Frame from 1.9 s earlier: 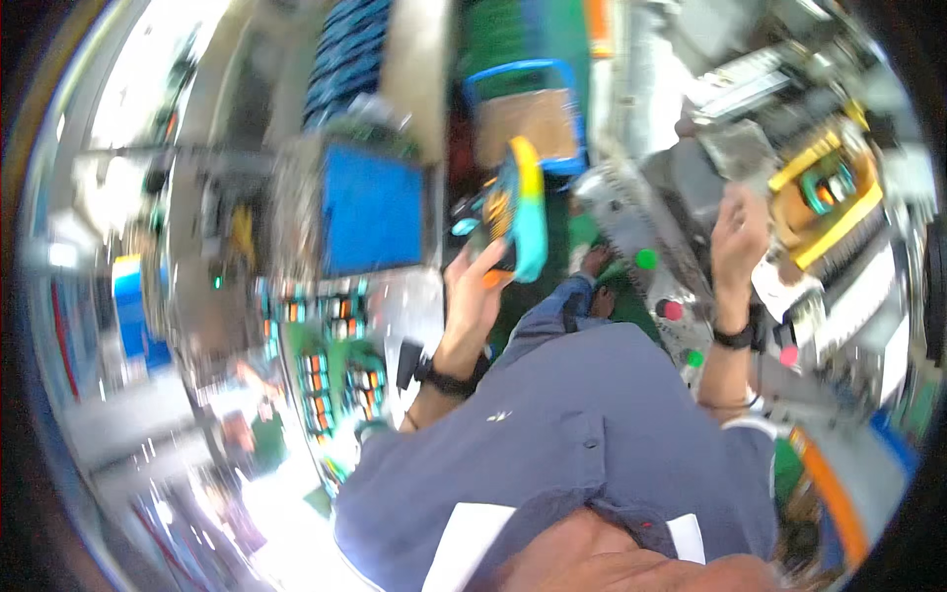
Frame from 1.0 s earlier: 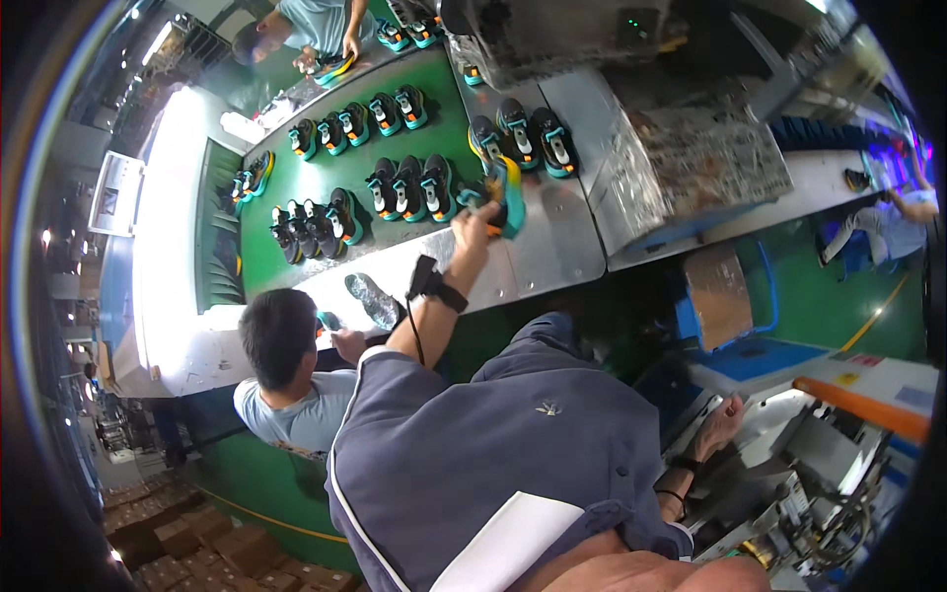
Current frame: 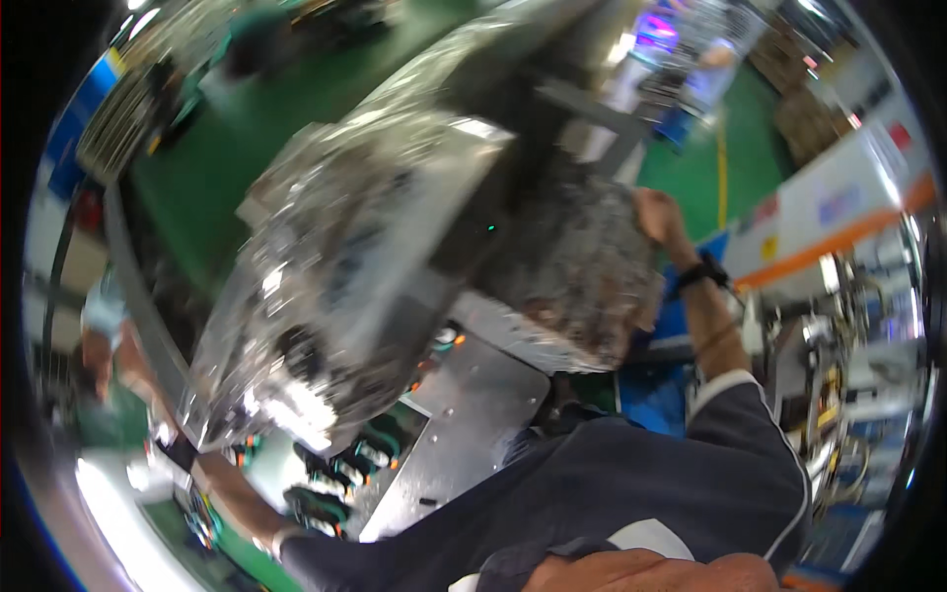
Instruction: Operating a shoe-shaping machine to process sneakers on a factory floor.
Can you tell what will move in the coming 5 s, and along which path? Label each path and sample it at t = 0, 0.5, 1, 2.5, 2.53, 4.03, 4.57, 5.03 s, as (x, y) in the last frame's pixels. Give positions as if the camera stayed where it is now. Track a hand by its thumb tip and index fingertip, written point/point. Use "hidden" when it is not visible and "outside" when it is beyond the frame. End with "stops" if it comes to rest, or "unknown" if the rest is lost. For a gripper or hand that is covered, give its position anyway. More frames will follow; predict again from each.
black sneaker with teal and yellow sole: (175, 107) (241, 76) (231, 62) (535, 241) (534, 242) (782, 509) (798, 413) (800, 414)
black sneaker with teal and yellow sole: hidden hidden hidden (845, 365) (845, 365) (801, 403) (797, 395) (750, 388)
left hand: (141, 372)/(130, 355) (223, 83)/(207, 47) outside/(220, 25) (818, 429)/(821, 418) (823, 435)/(825, 425) (792, 419)/(796, 398) (787, 394)/(778, 379) (727, 405)/(717, 389)
right hand: (633, 195)/(636, 198) (622, 195)/(622, 206) (621, 193)/(619, 196) (592, 252)/(598, 237) (593, 253)/(599, 237) (783, 519)/(788, 526) (808, 411)/(808, 417) (790, 411)/(792, 406)

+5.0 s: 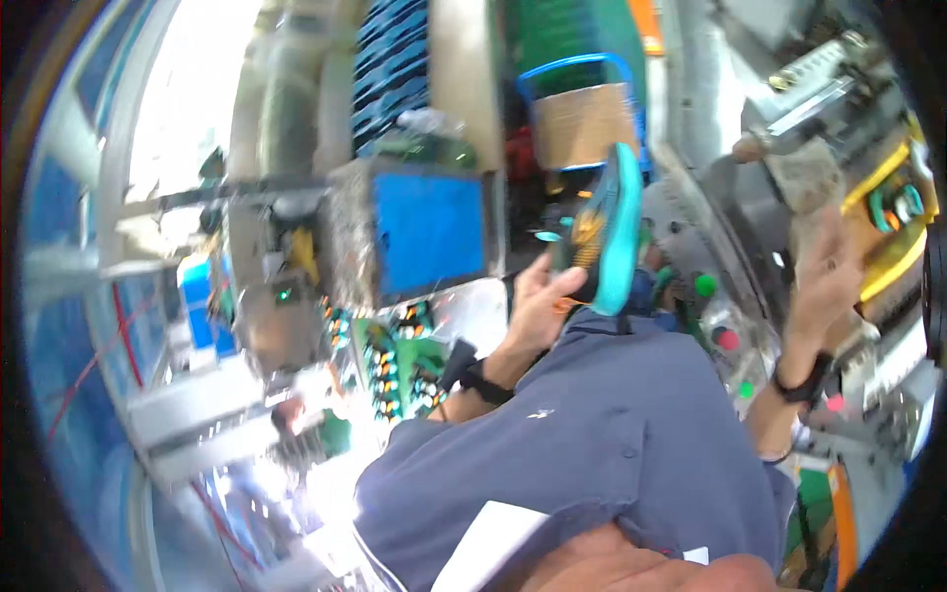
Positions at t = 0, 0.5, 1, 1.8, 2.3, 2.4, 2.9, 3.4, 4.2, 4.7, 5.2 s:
black sneaker with teal and yellow sole: (599, 234) (607, 311) (531, 329) (420, 348) stops
black sneaker with teal and yellow sole: hidden hidden hidden hidden (225, 311) (225, 311) (220, 300) (294, 260) (330, 249) (313, 252) (301, 248)
left hand: (578, 273)/(578, 245) (588, 337)/(584, 312) (530, 348)/(531, 337) (433, 344)/(436, 350) (233, 370)/(237, 371) (225, 343)/(227, 349) (235, 308)/(216, 313) (302, 309)/(270, 278) (364, 252)/(322, 246) (353, 257)/(329, 252) (330, 262)/(329, 248)
right hand: (822, 221)/(829, 207) (692, 238)/(693, 228) (701, 230)/(703, 220) (381, 128)/(380, 114) (381, 127)/(404, 118) (381, 132)/(404, 125) (367, 149)/(380, 145) (290, 257)/(264, 212) (333, 243)/(320, 228) (326, 237)/(308, 214) (328, 247)/(311, 227)

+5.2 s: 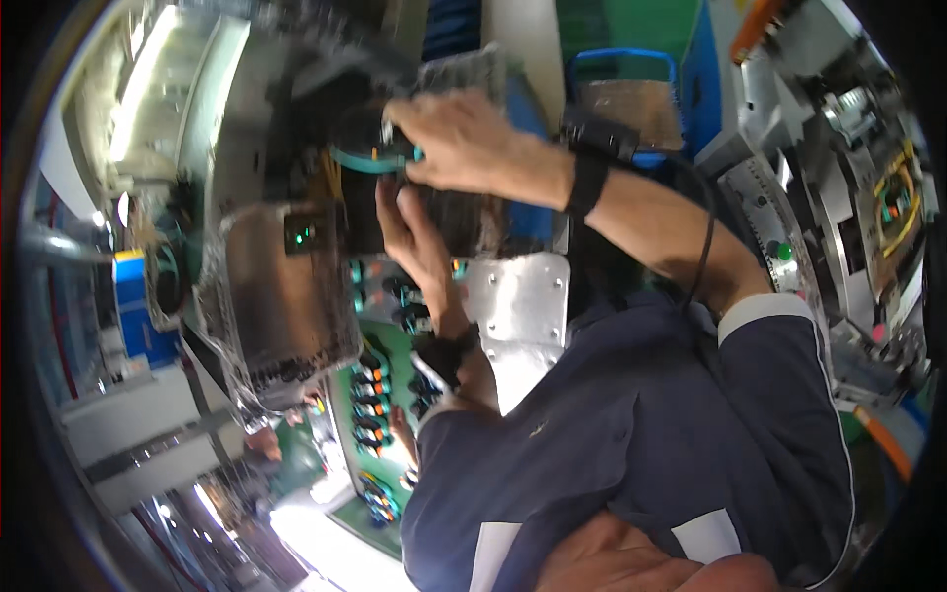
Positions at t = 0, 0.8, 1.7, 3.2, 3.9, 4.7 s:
black sneaker with teal and yellow sole: (382, 145) (919, 309) (903, 209) (904, 219) hidden hidden
black sneaker with teal and yellow sole: (894, 200) (894, 200) (884, 188) (468, 360) (361, 359) hidden
left hand: (407, 189)/(390, 175) (904, 190)/(889, 178) (866, 187)/(849, 160) (476, 363)/(472, 361) (376, 343)/(372, 358) (152, 350)/(151, 344)
right hand: (418, 159)/(403, 118) (897, 306)/(905, 303) (901, 201)/(904, 216) (732, 163)/(731, 153) (538, 19)/(545, 3) (493, 42)/(508, 31)

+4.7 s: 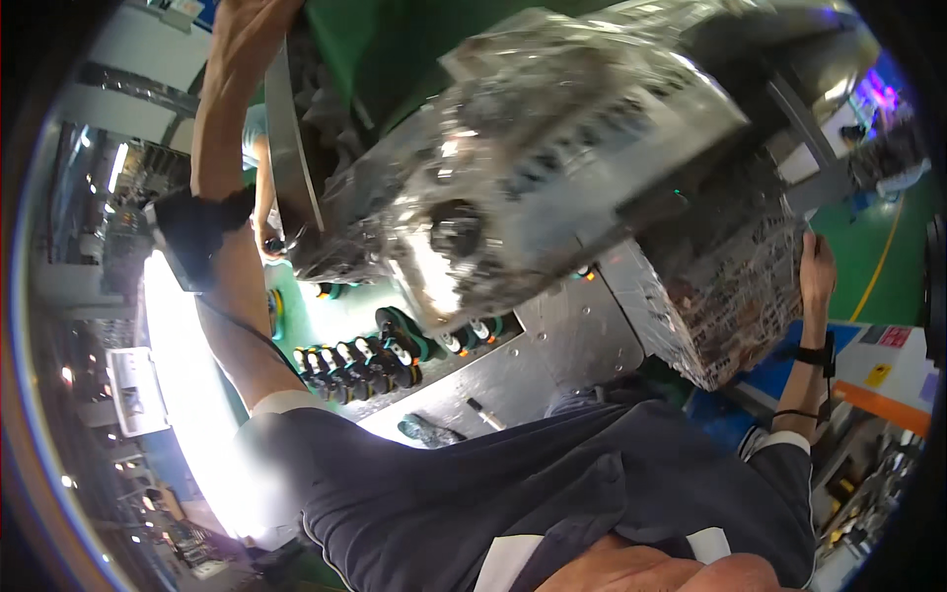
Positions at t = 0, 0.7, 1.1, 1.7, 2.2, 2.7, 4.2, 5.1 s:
black sneaker with teal and yellow sole: hidden outside outside (771, 247) (769, 247) (745, 253) outside (782, 536)
black sneaker with teal and yellow sole: hidden hidden hidden hidden hidden hidden (798, 539) (810, 506)
left hand: outside outside outside (746, 263)/(723, 209) (763, 288)/(738, 216) (734, 273)/(715, 216) (786, 543)/(803, 527) (790, 500)/(798, 474)
right hand: (807, 233)/(811, 233) (804, 241)/(805, 237) (799, 231)/(802, 224) (785, 268)/(820, 230) (792, 251)/(783, 203) (759, 241)/(796, 209) outside (789, 546)/(788, 550)

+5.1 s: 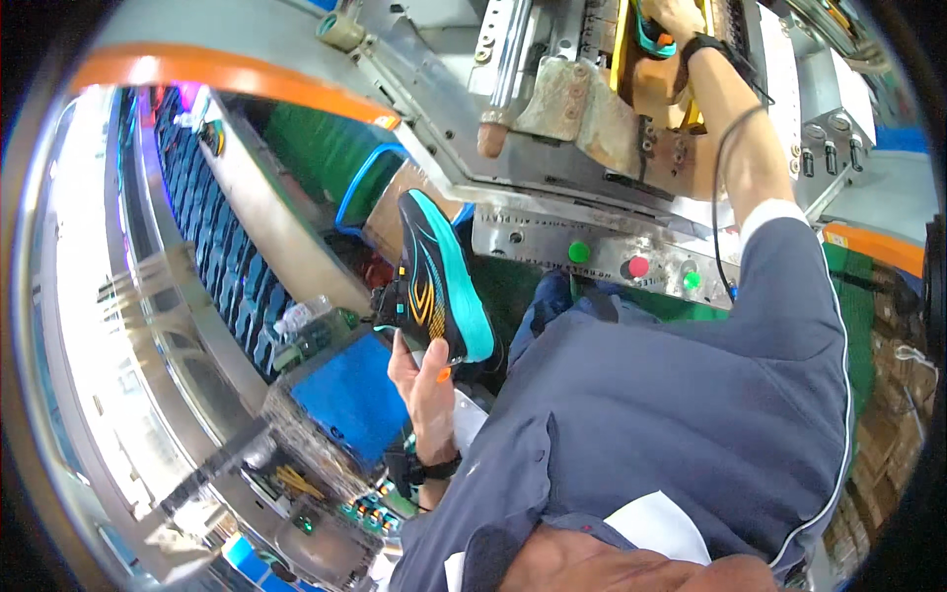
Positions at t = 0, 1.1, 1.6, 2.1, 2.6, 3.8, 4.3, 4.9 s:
black sneaker with teal and yellow sole: (657, 27) (656, 63) hidden hidden hidden hidden hidden hidden
black sneaker with teal and yellow sole: (435, 284) (472, 475) (468, 503) (467, 495) (496, 522) hidden hidden hidden
black sneaker with teal and yellow sole: hidden hidden hidden hidden (298, 576) (275, 556) (314, 424) (322, 417)
left hand: (441, 341)/(423, 307) (480, 469)/(482, 465) (474, 497)/(481, 495) (473, 484)/(480, 492) (476, 548)/(482, 551) (267, 569)/(253, 571) (329, 502)/(298, 498) (337, 455)/(304, 481)
right hand: (665, 11)/(675, 5) (534, 190)/(533, 173) (383, 289)/(373, 276) (283, 368)/(271, 351) (277, 377)/(286, 357) (279, 398)/(271, 390) (290, 450)/(272, 435) (312, 474)/(283, 464)

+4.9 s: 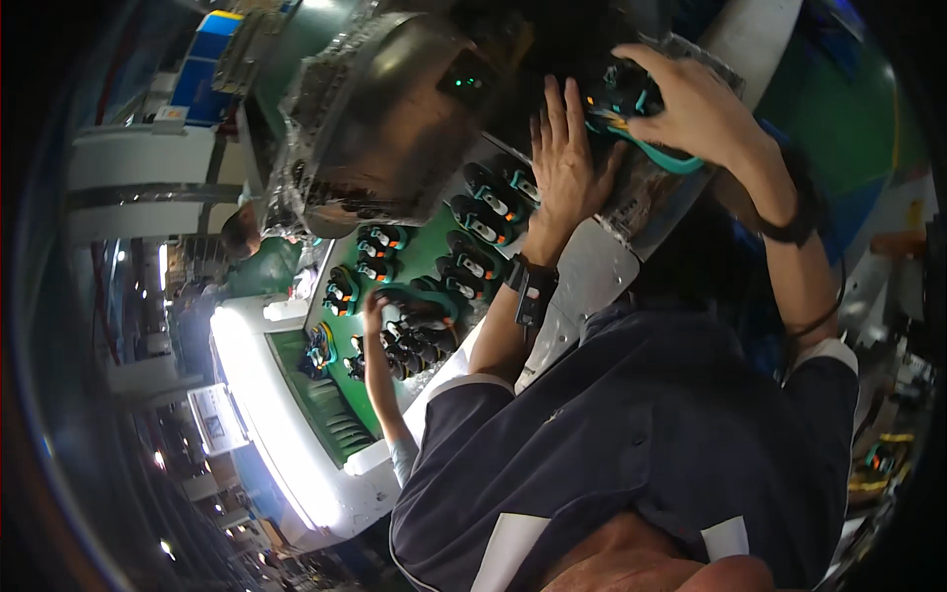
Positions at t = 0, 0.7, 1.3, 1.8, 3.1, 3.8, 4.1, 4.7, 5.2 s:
black sneaker with teal and yellow sole: (636, 111) (567, 76) (842, 466) (813, 496) (814, 470) (782, 398) (763, 352) (738, 374) (772, 435)
left hand: (622, 148)/(567, 81) (607, 139)/(555, 87) (862, 470)/(870, 448) (829, 511)/(811, 523) (827, 495)/(813, 502) (798, 448)/(807, 431) (782, 411)/(792, 380) (754, 390)/(759, 375) (787, 457)/(792, 439)
right hand: (631, 116)/(625, 53) (626, 130)/(639, 86) (833, 505)/(847, 500) unknown

